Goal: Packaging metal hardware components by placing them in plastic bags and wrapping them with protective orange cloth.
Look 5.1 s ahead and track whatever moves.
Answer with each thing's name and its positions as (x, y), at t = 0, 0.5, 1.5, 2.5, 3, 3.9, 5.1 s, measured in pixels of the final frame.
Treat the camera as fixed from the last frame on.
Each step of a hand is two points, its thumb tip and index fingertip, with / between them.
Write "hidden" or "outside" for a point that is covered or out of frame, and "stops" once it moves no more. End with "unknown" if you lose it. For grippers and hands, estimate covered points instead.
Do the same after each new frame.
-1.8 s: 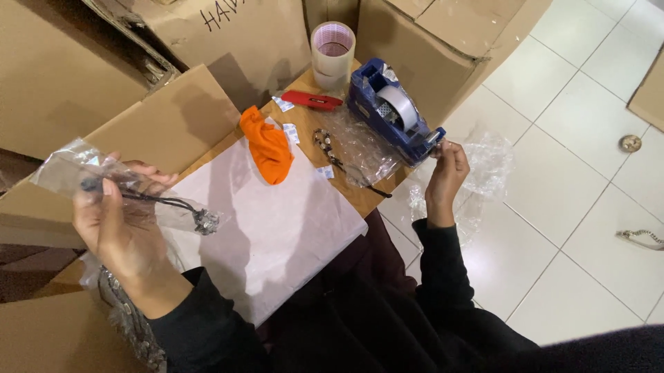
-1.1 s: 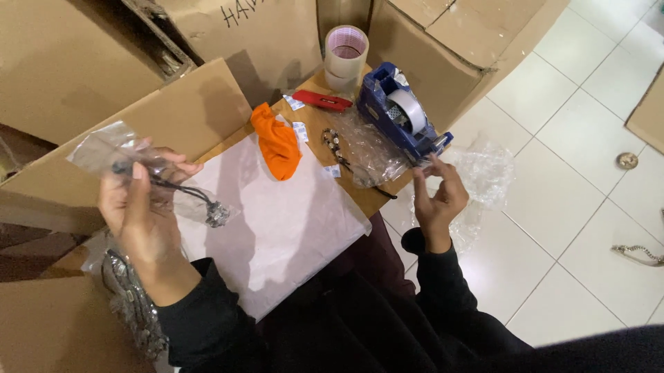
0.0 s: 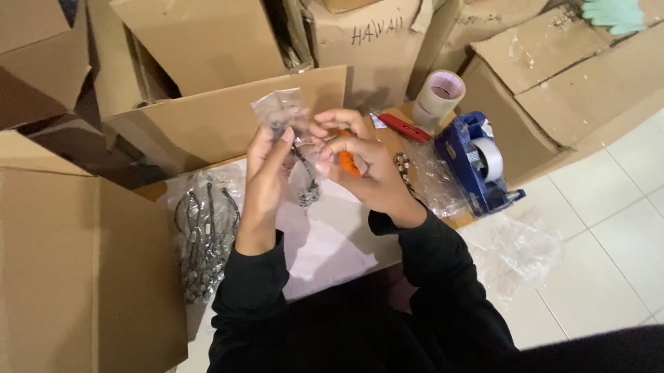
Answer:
clear plastic bag with black cord necklace: (293, 149) (290, 146) (299, 146) (256, 187) (214, 242) hidden hidden
black cord necklace with metal beads: (403, 169) (403, 169) (403, 169) (403, 169) (403, 169) (407, 169) (320, 159)
small strip of clear tape: (320, 157) (294, 139) hidden hidden hidden hidden hidden
left hand: (280, 130)/(290, 106) (275, 124)/(290, 102) (285, 126)/(301, 103) (191, 258)/(163, 235) (142, 348)/(141, 339) (326, 226)/(324, 217) (323, 214)/(332, 207)
right hand: (317, 170)/(318, 163) (294, 141)/(302, 140) (294, 134)/(305, 134) (251, 199)/(255, 187) (180, 215)/(188, 204) (401, 190)/(409, 178) (336, 128)/(319, 102)

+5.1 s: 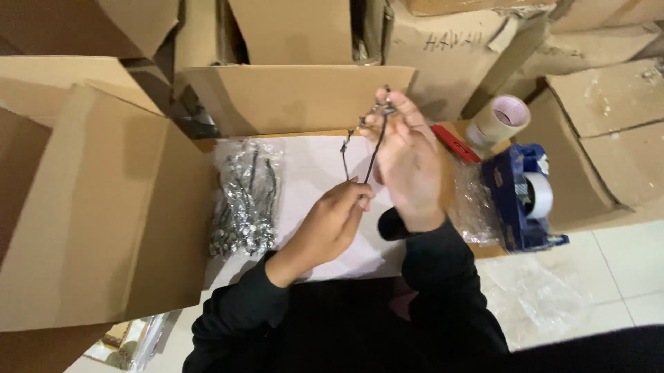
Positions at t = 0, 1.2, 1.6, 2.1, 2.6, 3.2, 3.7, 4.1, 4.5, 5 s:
black cord necklace with metal beads: (371, 150) (370, 169) (375, 171) (367, 197) (367, 184) (367, 170) (372, 172) (374, 185) (372, 169) (368, 176)
left hand: (364, 202)/(374, 198) (351, 162)/(363, 149) (363, 149)/(374, 144) (363, 141)/(371, 142) (367, 141)/(372, 139) (369, 144)/(373, 134) (368, 139)/(373, 129) (364, 141)/(367, 131) (362, 135)/(366, 128) (348, 121)/(355, 114)
right hand: (399, 122)/(389, 94) (374, 154)/(375, 149) (382, 143)/(378, 142) (378, 157)/(383, 148) (376, 135)/(379, 138) (371, 135)/(373, 140) (376, 139)/(373, 142) (375, 137)/(372, 139) (369, 142)/(369, 141) (402, 120)/(394, 127)

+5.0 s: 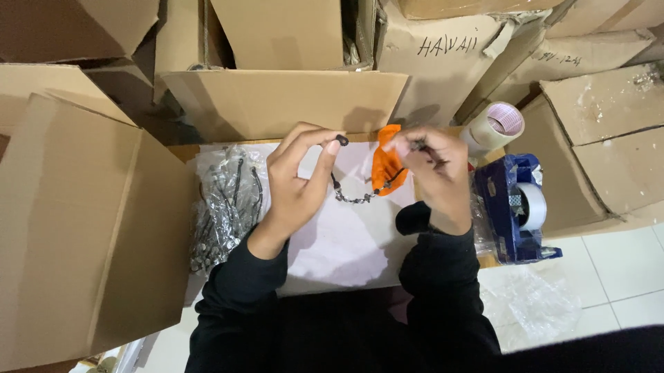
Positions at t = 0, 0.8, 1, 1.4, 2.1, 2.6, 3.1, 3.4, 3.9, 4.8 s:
black cord necklace with metal beads: (356, 199) (353, 183) (348, 182) (321, 182) (315, 188) (314, 206) (322, 188) (326, 156) stops
orange cloth: (389, 162) (389, 162) (389, 162) (389, 162) (371, 124) (322, 138) (332, 144) (321, 138) (326, 151) (323, 154)
left hand: (334, 142)/(342, 134) (351, 172)/(347, 138) (361, 154)/(369, 118) (324, 124)/(342, 122) (324, 150)/(323, 120) (341, 139)/(362, 114) (338, 145)/(342, 116) (331, 160)/(343, 122) (337, 154)/(337, 118) (334, 144)/(335, 136)
right hand: (393, 142)/(384, 148) (357, 138)/(358, 157) (359, 128)/(340, 128) (380, 131)/(389, 99) (402, 129)/(400, 108) (348, 142)/(333, 132) (373, 117)/(371, 110) (342, 154)/(340, 126) (360, 129)/(356, 118) (353, 140)/(358, 134)

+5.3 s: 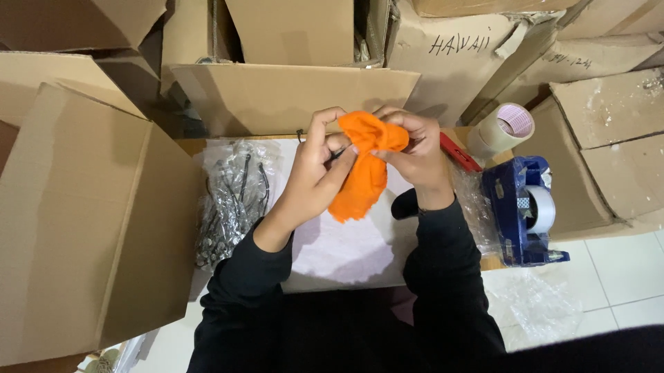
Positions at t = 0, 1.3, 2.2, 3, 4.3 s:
orange cloth: (363, 163) (376, 145) (374, 153) (367, 148) (374, 156)
left hand: (350, 150)/(352, 121) (359, 152)/(361, 128) (356, 151)/(362, 126) (350, 139)/(352, 153) (361, 137)/(368, 143)
right hand: (365, 147)/(376, 141) (376, 154)/(393, 147) (369, 142)/(381, 146) (371, 134)/(375, 130) (390, 134)/(401, 122)

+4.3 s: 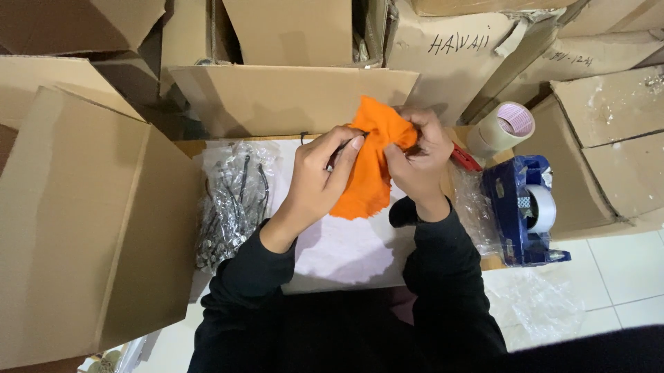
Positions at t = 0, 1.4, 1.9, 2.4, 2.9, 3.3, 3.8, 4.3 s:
black cord necklace with metal beads: (332, 162) (320, 181) (339, 184) (342, 184) (328, 153) (309, 150) (291, 137) (294, 120)
orange cloth: (371, 157) (369, 179) (366, 178) (365, 180) (366, 186) (352, 194) (343, 163) (340, 140)
left hand: (358, 138)/(365, 144) (355, 166)/(360, 130) (351, 142)/(354, 137) (342, 134)/(340, 129) (292, 115)/(268, 116) (254, 105)/(222, 125) (200, 111)/(178, 135) (204, 100)/(183, 125)
right hand: (387, 136)/(398, 123) (362, 140)/(358, 119) (376, 146)/(366, 141) (367, 151)/(361, 139) (360, 168)/(354, 161) (344, 176)/(334, 179) (348, 144)/(345, 153) (339, 126)/(337, 103)

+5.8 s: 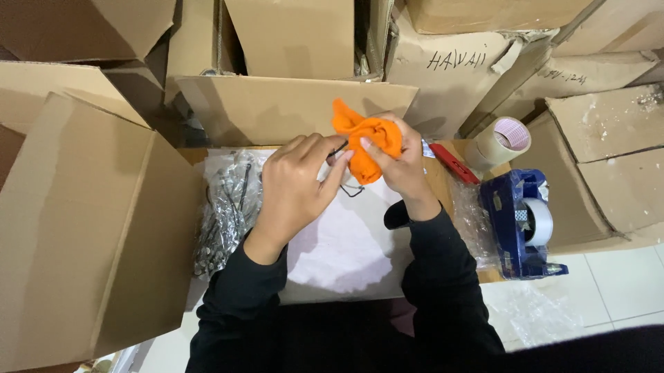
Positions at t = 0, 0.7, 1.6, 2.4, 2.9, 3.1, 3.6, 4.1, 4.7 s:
black cord necklace with metal beads: (347, 181) (329, 148) (350, 236) (308, 236) (300, 169) (294, 176) (327, 167) (355, 164) (361, 162)
orange cloth: (366, 142) (349, 177) (367, 171) (346, 200) (346, 207) (350, 213) (366, 193) (372, 186) (371, 188)
left hand: (348, 155)/(344, 150) (336, 146)/(342, 147) (338, 150)/(345, 145) (307, 136)/(331, 137) (220, 128)/(232, 123) (195, 134)/(206, 128) (309, 146)/(305, 143) (345, 169)/(353, 166) (354, 162)/(367, 162)
right hand: (363, 141)/(366, 122) (347, 146)/(349, 151) (369, 136)/(378, 158) (336, 160)/(319, 162) (338, 179)/(321, 180) (332, 185)/(320, 195) (352, 165)/(349, 173) (369, 152)/(363, 161) (383, 163)/(378, 140)

